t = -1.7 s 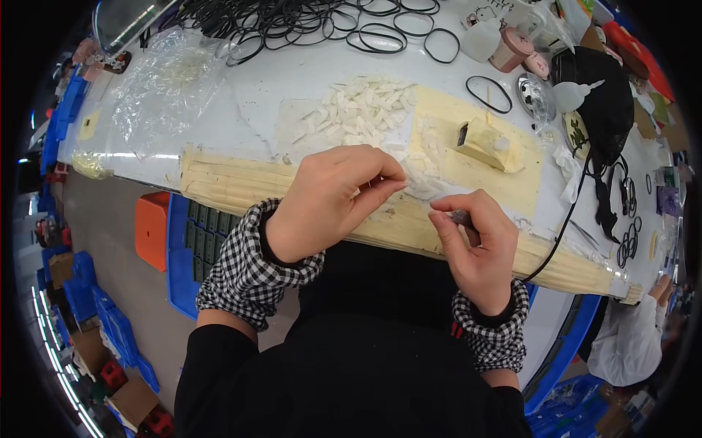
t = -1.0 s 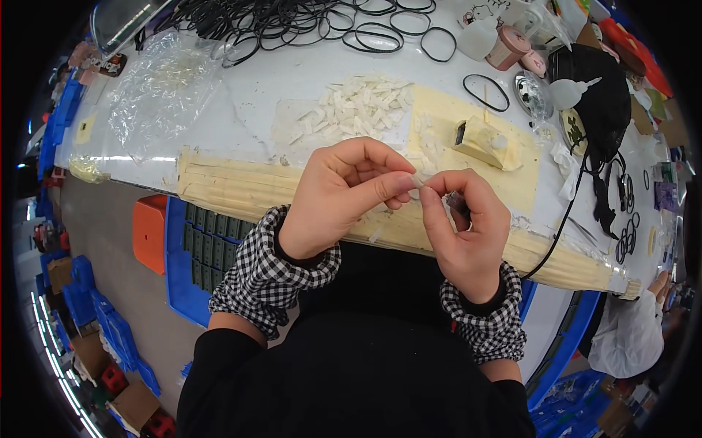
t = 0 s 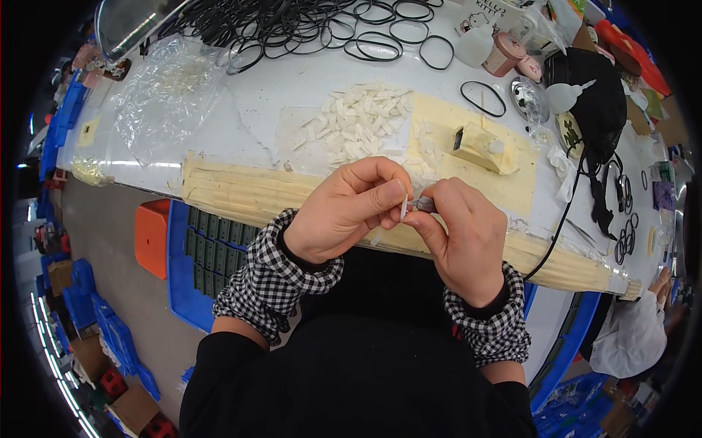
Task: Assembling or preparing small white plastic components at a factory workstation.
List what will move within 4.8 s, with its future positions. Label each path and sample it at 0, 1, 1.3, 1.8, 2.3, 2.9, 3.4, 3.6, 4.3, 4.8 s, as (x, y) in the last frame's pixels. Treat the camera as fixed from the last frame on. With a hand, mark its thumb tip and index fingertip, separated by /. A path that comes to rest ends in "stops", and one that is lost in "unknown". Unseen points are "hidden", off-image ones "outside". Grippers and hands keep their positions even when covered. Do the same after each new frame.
small gray craft knife: (426, 205) (423, 209) (425, 208) (427, 208) (381, 244) (442, 208) (428, 213) (427, 214) (424, 218) (423, 220)
small white plastic piece: (404, 207) (404, 210) (406, 211) (402, 209) (346, 158) hidden hidden hidden hidden hidden
small white plastic piece: hidden hidden hidden hidden hidden (406, 201) (409, 216) (408, 217) (405, 221) (405, 223)
left hand: (395, 186)/(402, 193) (395, 186)/(405, 196) (396, 187)/(406, 197) (390, 181)/(398, 195) (332, 145)/(355, 144) (392, 185)/(405, 194) (397, 194)/(406, 203) unknown
right hand: (398, 217)/(431, 208) (398, 220)/(427, 211) (399, 220)/(429, 211) (400, 223)/(430, 210) (393, 240)/(390, 234) (406, 222)/(423, 202) (399, 230)/(432, 215) (401, 230)/(433, 218) (401, 232)/(432, 221) (399, 236)/(426, 217)

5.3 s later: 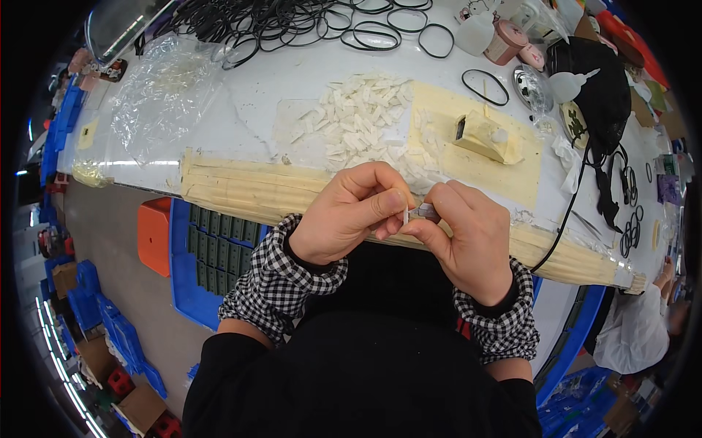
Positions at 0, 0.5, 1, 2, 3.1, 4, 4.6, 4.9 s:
small gray craft knife: (426, 211) (436, 212) (423, 196) (442, 217) (430, 206) (428, 209) (473, 196) (438, 188)
small white plastic piece: (406, 216) (404, 203) (384, 186) hidden hidden hidden hidden hidden
small white plastic piece: hidden hidden hidden (409, 195) (408, 207) (407, 208) (391, 186) (370, 179)
left hand: (396, 192)/(402, 205) (395, 182)/(396, 196) (374, 167)/(374, 179) (397, 173)/(407, 186) (398, 181)/(404, 196) (398, 178)/(401, 200) (384, 164)/(388, 177) (361, 152)/(381, 154)
right hand: (400, 229)/(431, 212) (411, 218)/(437, 209) (424, 201)/(427, 191) (404, 214)/(424, 201) (405, 217)/(440, 209) (404, 221)/(442, 212) (461, 194)/(467, 186) (440, 194)/(438, 181)

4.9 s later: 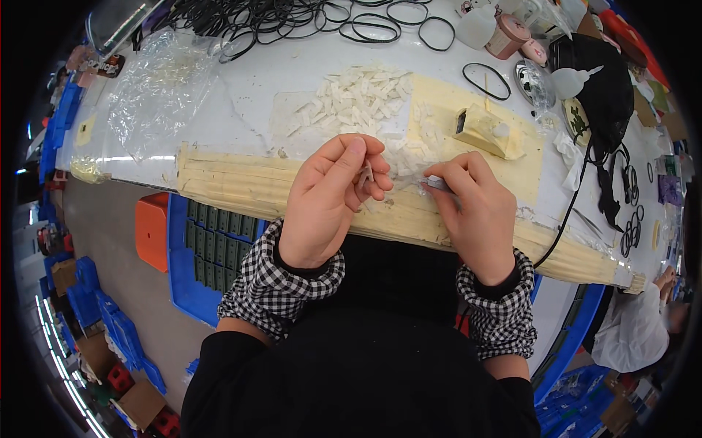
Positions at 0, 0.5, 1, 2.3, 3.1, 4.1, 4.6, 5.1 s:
small gray craft knife: (438, 183) (449, 204) (429, 201) (429, 207) (428, 206) (475, 187) (442, 171) (462, 207)
small white plastic piece: hidden (414, 190) (409, 205) (407, 210) (407, 210) (394, 188) (375, 176) hidden
left hand: (359, 145)/(379, 147) (396, 173)/(405, 183) (398, 177)/(405, 198) (403, 185)/(402, 205) (402, 185)/(401, 203) (386, 169)/(381, 186) (366, 154)/(368, 167) (398, 173)/(411, 177)
right hand: (439, 189)/(438, 176) (415, 203)/(430, 189) (400, 218)/(435, 206) (401, 224)/(435, 211) (401, 225)/(437, 210) (464, 186)/(469, 178) (442, 180)/(446, 168) (428, 196)/(431, 182)

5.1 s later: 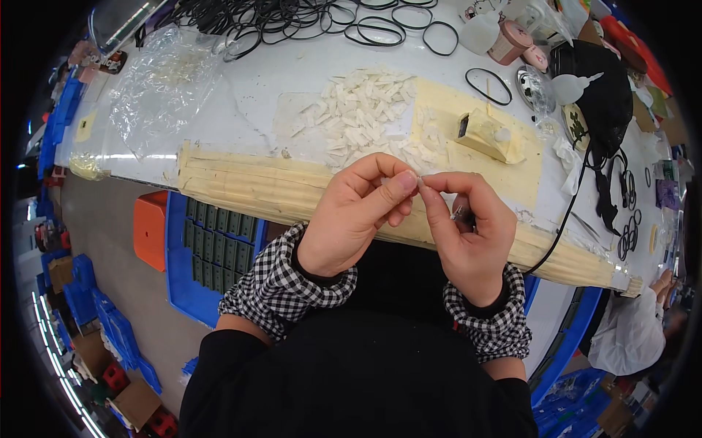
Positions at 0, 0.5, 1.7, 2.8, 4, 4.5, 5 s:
small gray craft knife: (463, 210) (433, 195) (430, 201) (479, 189) (474, 216) (433, 202) (430, 205)
small white plastic piece: (419, 181) (408, 194) (410, 203) (402, 189) hidden hidden hidden
small white plastic piece: hidden hidden hidden hidden (424, 190) (410, 204) (408, 209)
left hand: (401, 175)/(413, 179) (397, 174)/(410, 191) (402, 181)/(413, 202) (392, 173)/(395, 191) (407, 177)/(416, 182) (402, 175)/(411, 201) (403, 178)/(408, 205)
right hand: (430, 198)/(433, 185) (401, 214)/(438, 197) (401, 217)/(436, 206) (443, 190)/(462, 187) (429, 195)/(434, 193) (404, 217)/(440, 205) (405, 218)/(441, 211)

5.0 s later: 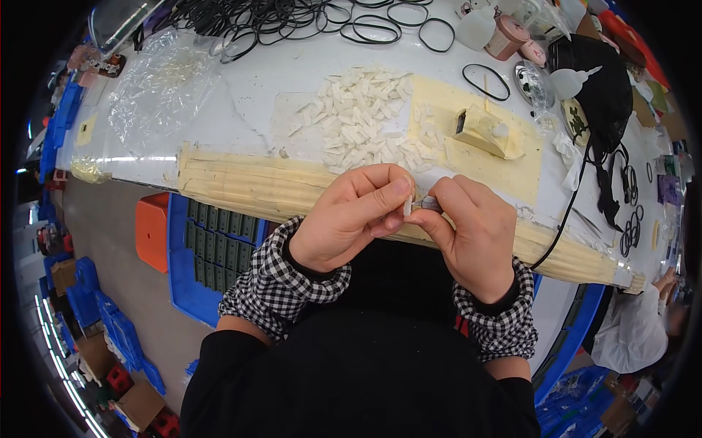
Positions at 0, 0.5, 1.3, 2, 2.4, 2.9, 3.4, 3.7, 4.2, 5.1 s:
small gray craft knife: (429, 203) (430, 202) (420, 188) (438, 191) (427, 196) (424, 203) (422, 206) (422, 206) (421, 210) (435, 173)
small white plastic piece: (407, 206) (407, 205) (359, 158) hidden hidden hidden hidden hidden hidden hidden
small white plastic piece: hidden hidden hidden (408, 184) (403, 200) (403, 206) (402, 210) (402, 211) (401, 211) (376, 171)
left hand: (401, 175)/(406, 202) (401, 176)/(403, 204) (347, 137)/(368, 140) (392, 168)/(404, 177) (393, 170)/(401, 194) (398, 180)/(399, 201) (398, 185)/(402, 202) (399, 186)/(401, 202) (399, 187)/(400, 203) (365, 151)/(366, 168)
right hand: (403, 216)/(440, 208) (402, 216)/(439, 209) (423, 192)/(424, 184) (406, 200)/(425, 187) (401, 212)/(431, 200) (400, 219)/(430, 207) (401, 223)/(429, 209) (400, 222)/(431, 209) (399, 227)/(429, 212) (435, 181)/(442, 169)

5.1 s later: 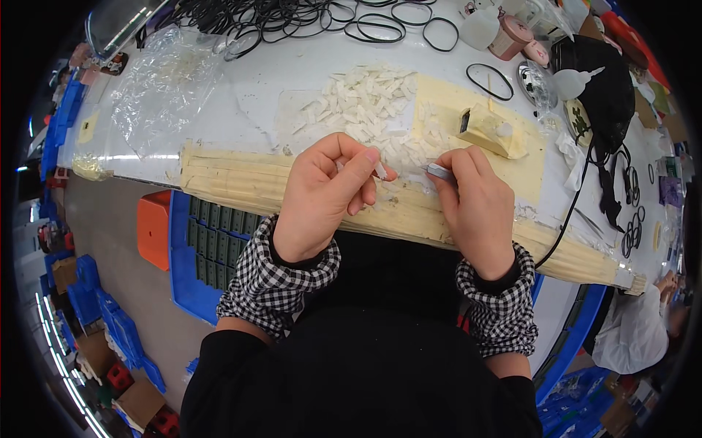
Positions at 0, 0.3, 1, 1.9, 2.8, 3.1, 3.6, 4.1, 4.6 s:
small gray craft knife: (439, 172) (458, 184) (429, 179) (487, 200) (433, 188) (431, 188) (430, 190) (502, 184) (473, 189)
small white plastic piece: hidden hidden hidden hidden (411, 190) (410, 191) (409, 194) (390, 170) (383, 180)
left hand: (369, 149)/(370, 166) (381, 145)/(401, 148) (336, 106)/(334, 96) (404, 171)/(406, 160) (401, 161)/(407, 186) (403, 163)/(406, 186) (402, 165)/(402, 191) (383, 147)/(394, 164) (389, 150)/(410, 152)
right hand: (438, 180)/(446, 168) (452, 186)/(451, 173) (440, 179)/(427, 146) (442, 175)/(443, 161) (409, 197)/(447, 191) (408, 200)/(446, 194) (408, 201)/(447, 195) (471, 184)/(488, 182) (467, 190)/(470, 183)

